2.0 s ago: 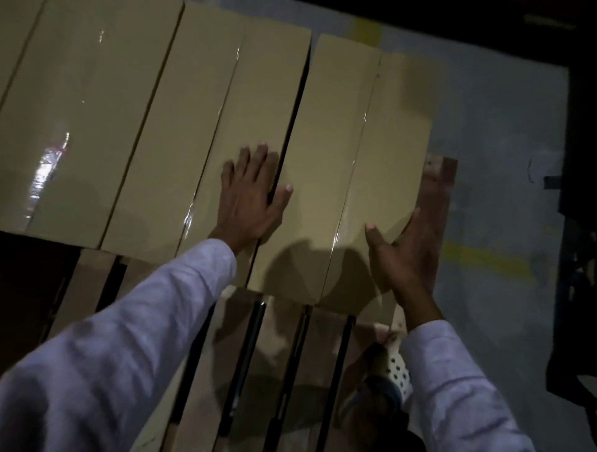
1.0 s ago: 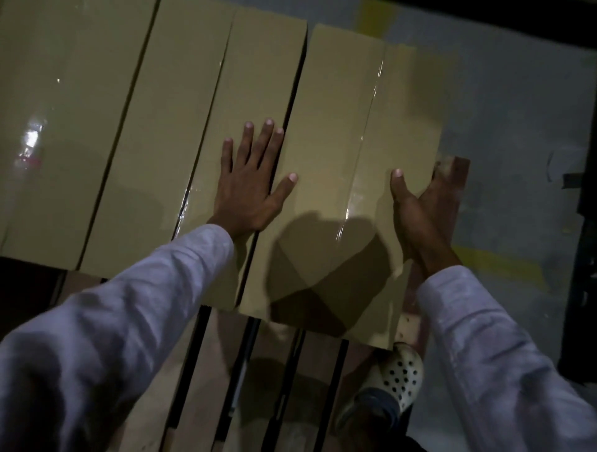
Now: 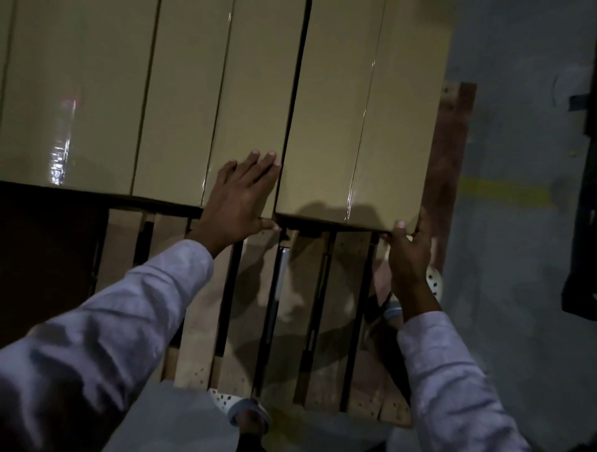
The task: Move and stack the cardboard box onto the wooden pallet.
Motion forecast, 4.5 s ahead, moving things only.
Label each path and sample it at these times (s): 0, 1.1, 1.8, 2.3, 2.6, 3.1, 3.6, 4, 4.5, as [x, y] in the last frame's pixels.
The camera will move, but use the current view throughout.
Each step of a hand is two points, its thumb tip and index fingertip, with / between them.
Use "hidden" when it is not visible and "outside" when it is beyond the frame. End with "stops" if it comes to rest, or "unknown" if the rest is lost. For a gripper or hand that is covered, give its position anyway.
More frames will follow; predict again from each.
taped brown cardboard box: [368, 89] [366, 101] [366, 100] [368, 92] [369, 96] [368, 98] [369, 96] [370, 93] [367, 88]
left hand: [276, 226]/[275, 159] [270, 229]/[272, 184] [273, 219]/[273, 191] [273, 225]/[274, 198] [273, 220]/[273, 198] [273, 226]/[273, 198] [271, 224]/[272, 195] [277, 221]/[276, 195] [289, 215]/[277, 188]
right hand: [400, 216]/[421, 202] [398, 227]/[419, 210] [399, 225]/[421, 205] [394, 218]/[426, 196] [398, 136]/[467, 105] [404, 136]/[441, 129] [384, 140]/[430, 121] [383, 137]/[422, 111] [387, 135]/[424, 107]

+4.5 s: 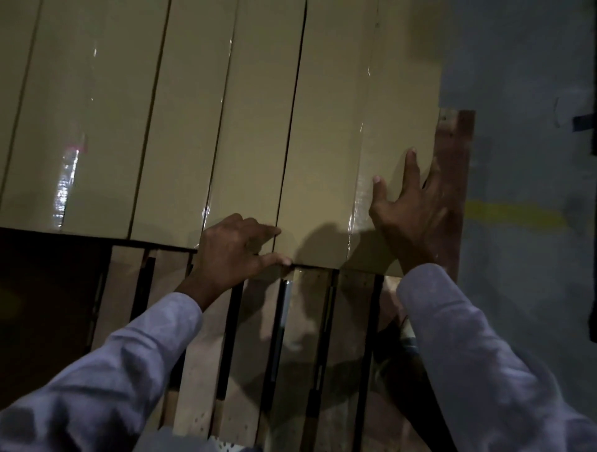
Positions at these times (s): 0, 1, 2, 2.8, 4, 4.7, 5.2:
left hand: [288, 253]/[275, 225] [302, 114]/[297, 95] [309, 123]/[295, 88] [307, 124]/[294, 90] outside unknown
right hand: [384, 171]/[421, 142] [389, 121]/[429, 104] [390, 124]/[425, 98] [390, 138]/[423, 110] unknown

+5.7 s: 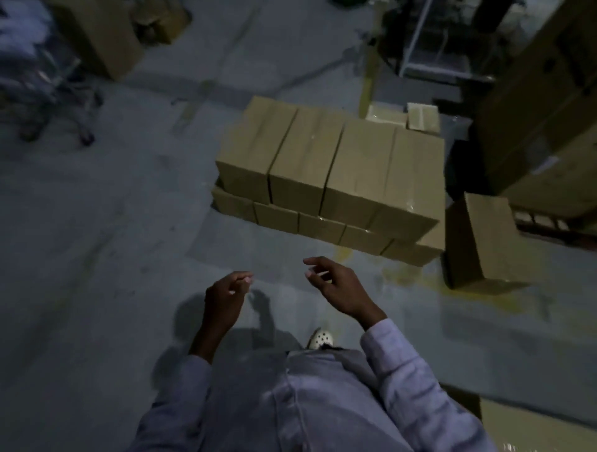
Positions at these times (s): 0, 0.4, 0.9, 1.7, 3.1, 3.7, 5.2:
taped brown cardboard box: [257, 137] [257, 137] [257, 137] [253, 130] [507, 404] outside hidden
left hand: [247, 277]/[253, 273] [237, 223]/[240, 218] [235, 123]/[236, 121] [240, 130]/[242, 117] [482, 359]/[547, 346] outside unknown
right hand: [308, 268]/[306, 258] [284, 191]/[283, 184] [267, 126]/[273, 122] [259, 133]/[269, 127] outside unknown

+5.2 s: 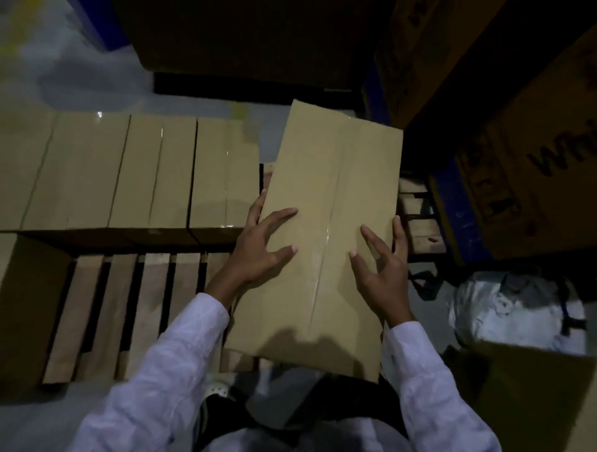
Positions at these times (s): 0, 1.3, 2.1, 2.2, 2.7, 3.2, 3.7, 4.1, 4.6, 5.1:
taped brown cardboard box: [327, 233] [290, 190] [289, 181] stops
left hand: [296, 246]/[297, 209] [264, 248]/[262, 252] [256, 238]/[261, 238] [256, 236]/[261, 236] [252, 239]/[254, 237] [250, 230]/[250, 235] [249, 232]/[245, 239] [245, 229]/[244, 235] [245, 235]/[248, 237] [246, 232]/[245, 233]
right hand: [352, 249]/[361, 225] [309, 217]/[316, 205] [306, 216]/[315, 206] [307, 217]/[315, 207] [307, 215]/[313, 202] stops

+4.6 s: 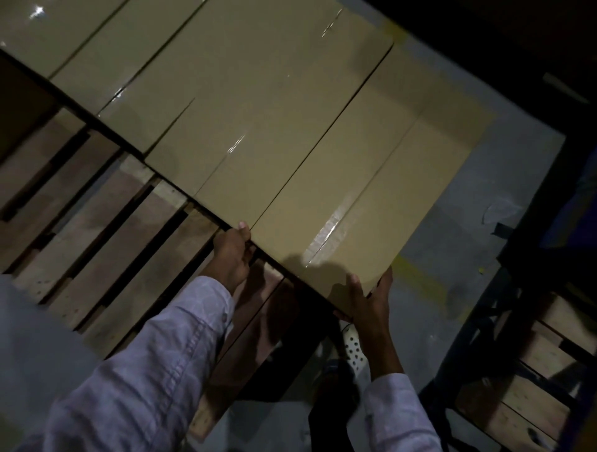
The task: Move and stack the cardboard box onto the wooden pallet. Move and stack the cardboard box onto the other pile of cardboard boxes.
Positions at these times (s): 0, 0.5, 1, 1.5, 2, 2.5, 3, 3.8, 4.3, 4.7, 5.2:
left hand: [246, 220]/[250, 225] [251, 216]/[250, 216] [248, 214]/[248, 217] [250, 215]/[251, 219] [266, 234]/[267, 236] [247, 312]/[251, 313] outside unknown
right hand: [351, 268]/[386, 253] [355, 267]/[385, 251] [354, 262]/[386, 247] [356, 265]/[390, 251] [368, 268]/[370, 276] [343, 338]/[333, 342] outside unknown

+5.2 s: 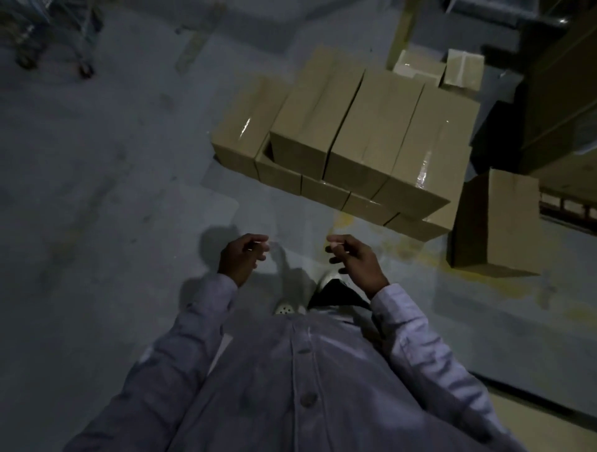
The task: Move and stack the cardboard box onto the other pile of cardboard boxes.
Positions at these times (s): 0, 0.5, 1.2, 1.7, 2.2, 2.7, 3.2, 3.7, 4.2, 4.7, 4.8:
taped brown cardboard box: [318, 104] [318, 104] [319, 101] [302, 64] [278, 29] [236, 215] outside outside outside outside outside
left hand: [264, 244]/[267, 238] [271, 103]/[273, 99] [299, 114]/[305, 99] [283, 61]/[290, 53] [249, 17]/outside [211, 179]/[258, 171] [335, 439]/outside outside outside outside outside
right hand: [335, 241]/[330, 237] [348, 92]/[345, 90] [323, 110]/[334, 112] [310, 72]/[319, 67] [271, 47]/[295, 31] [212, 250]/[238, 254] outside outside outside outside outside

